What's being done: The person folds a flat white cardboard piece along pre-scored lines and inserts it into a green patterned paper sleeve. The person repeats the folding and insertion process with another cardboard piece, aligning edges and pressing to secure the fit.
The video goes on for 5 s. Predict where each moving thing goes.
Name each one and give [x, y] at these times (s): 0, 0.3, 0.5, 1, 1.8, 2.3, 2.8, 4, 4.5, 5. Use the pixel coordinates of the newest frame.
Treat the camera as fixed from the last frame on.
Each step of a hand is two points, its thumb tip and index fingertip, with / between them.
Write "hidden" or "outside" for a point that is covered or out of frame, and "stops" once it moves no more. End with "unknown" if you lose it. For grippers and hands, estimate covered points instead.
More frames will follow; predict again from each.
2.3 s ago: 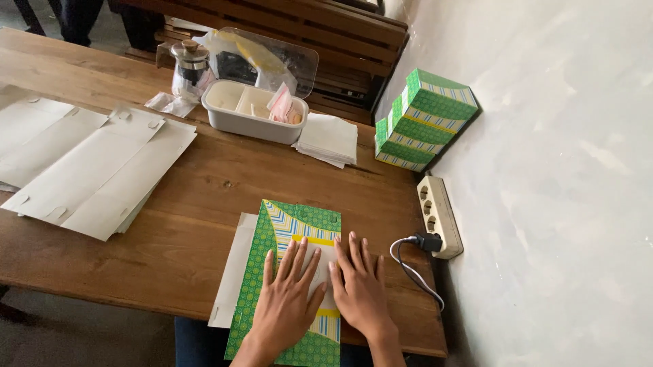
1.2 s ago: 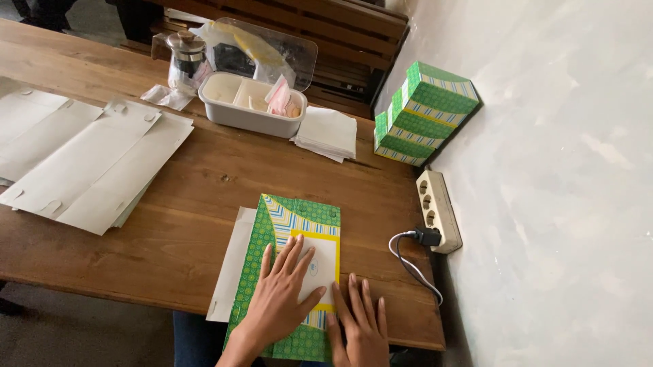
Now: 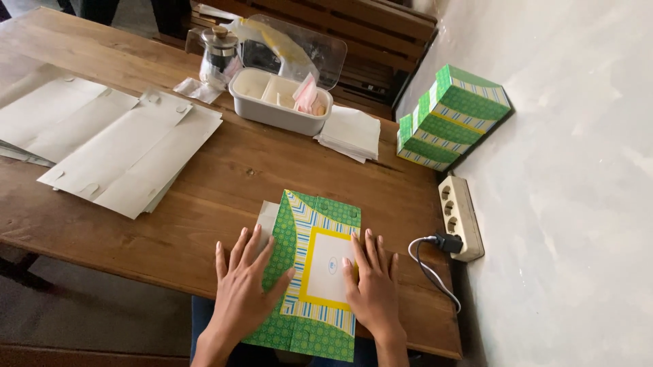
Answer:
green patterned cardboard box blank with white inside: [303, 275] [303, 272] [303, 272] [302, 271] [304, 268] [306, 267] [287, 246] [333, 249] [317, 248] [294, 255]
left hand: [293, 272]/[272, 237] [294, 253]/[278, 229] [298, 244]/[282, 221] [304, 207]/[291, 189] [303, 216]/[295, 195] [280, 278]/[281, 240] [281, 255]/[307, 221] [354, 268]/[372, 251] [253, 282]/[204, 243] [194, 284]/[143, 283]
right hand: [347, 262]/[354, 233] [348, 262]/[357, 233] [348, 261]/[358, 233] [346, 259]/[356, 232] [346, 259]/[357, 234] [361, 276]/[356, 268] [308, 286]/[314, 252] [393, 305]/[378, 281] [377, 351]/outside [287, 301]/[282, 283]

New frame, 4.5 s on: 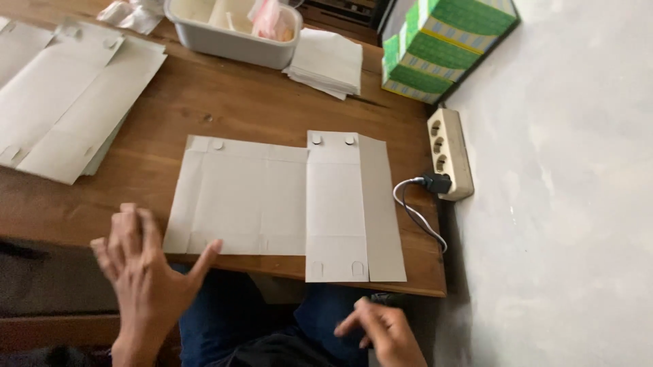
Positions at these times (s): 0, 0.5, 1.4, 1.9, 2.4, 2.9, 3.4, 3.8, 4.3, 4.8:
green patterned cardboard box blank with white inside: [291, 204] [265, 214] [270, 216] [304, 220] [317, 227] [317, 228] [317, 230] [319, 225] stops
left hand: [219, 248]/[155, 210] [153, 256]/[91, 260] [178, 259]/[177, 243] [273, 264]/[271, 243] [257, 280]/[249, 237] [266, 238]/[254, 201] [271, 232]/[249, 190] [270, 281]/[251, 236] [266, 217]/[253, 181] [264, 268]/[247, 224]
right hand: [360, 303]/[339, 322] [257, 267]/[251, 247] [248, 257]/[246, 216] [304, 238]/[303, 204] [291, 254]/[286, 227] [290, 254]/[285, 228] [290, 257]/[285, 228] [278, 243]/[284, 209] stops

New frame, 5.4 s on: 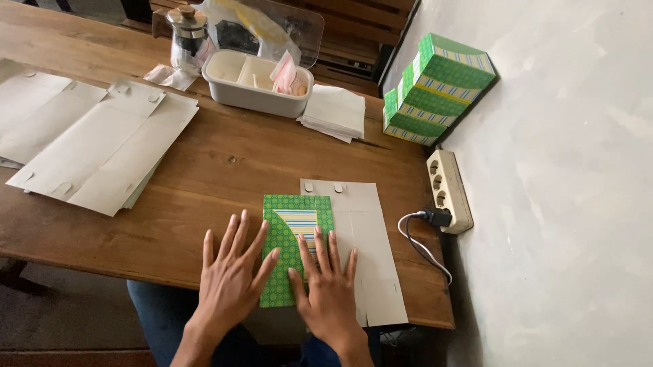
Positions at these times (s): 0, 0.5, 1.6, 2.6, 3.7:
left hand: [278, 257]/[268, 223] [281, 239]/[268, 209] [298, 299]/[269, 259] [287, 275]/[265, 237] [289, 249]/[268, 213]

